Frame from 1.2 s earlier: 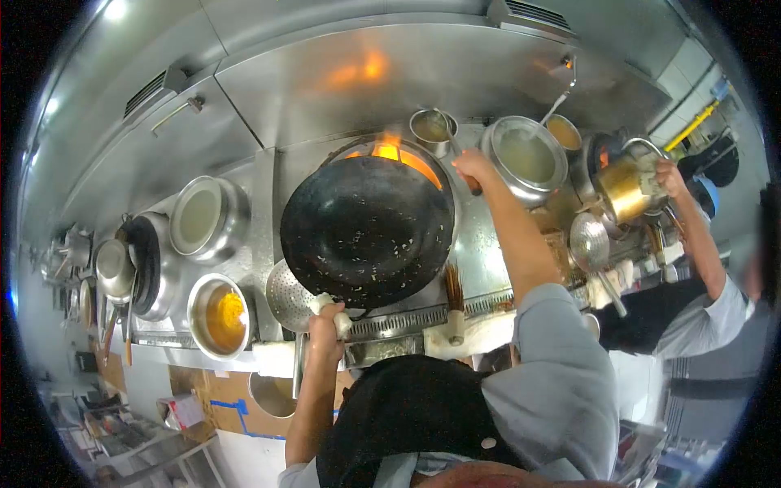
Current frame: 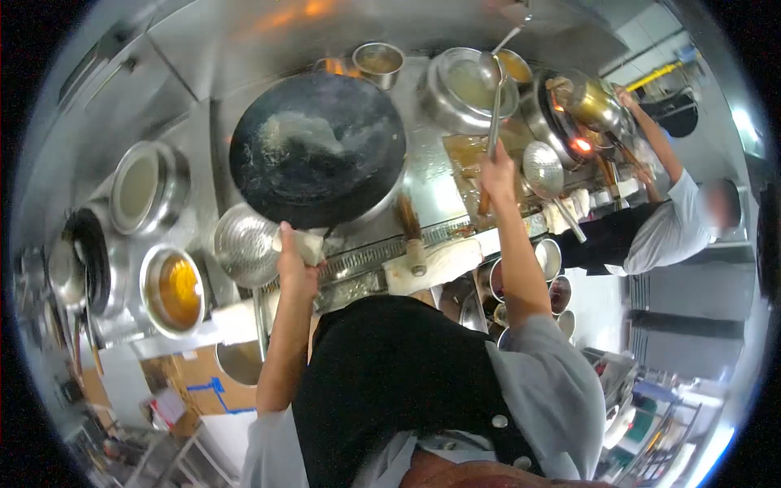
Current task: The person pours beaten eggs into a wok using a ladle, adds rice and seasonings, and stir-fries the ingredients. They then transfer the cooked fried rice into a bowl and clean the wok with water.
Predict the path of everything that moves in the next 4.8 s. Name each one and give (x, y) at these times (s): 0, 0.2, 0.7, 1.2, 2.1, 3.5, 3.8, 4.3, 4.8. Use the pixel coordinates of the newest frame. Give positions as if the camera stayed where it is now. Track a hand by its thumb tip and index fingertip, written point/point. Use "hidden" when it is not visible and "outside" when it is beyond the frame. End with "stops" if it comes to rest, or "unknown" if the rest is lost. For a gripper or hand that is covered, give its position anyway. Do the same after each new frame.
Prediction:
steel ladle with wooden handle: (494, 122) (489, 109) (441, 131) (343, 170) (478, 95) (340, 149) (304, 73) (484, 108) (447, 145)
small white cloth: (304, 246) (304, 236) (298, 236) (262, 317) (266, 272) (268, 304) (259, 322) (267, 225) (366, 135)
left hand: (286, 230)/(304, 230) (309, 225)/(304, 222) (300, 225)/(301, 225) (270, 314)/(266, 300) (271, 267)/(269, 257) (274, 300)/(272, 286) (267, 322)/(261, 309) (283, 234)/(272, 212) (366, 144)/(360, 131)
right hand: (487, 157)/(491, 140) (485, 120)/(484, 119) (466, 160)/(462, 173) (366, 203)/(357, 187) (478, 93)/(477, 97) (364, 185)/(354, 170) (308, 104)/(312, 86) (475, 117)/(476, 122) (470, 174)/(465, 176)

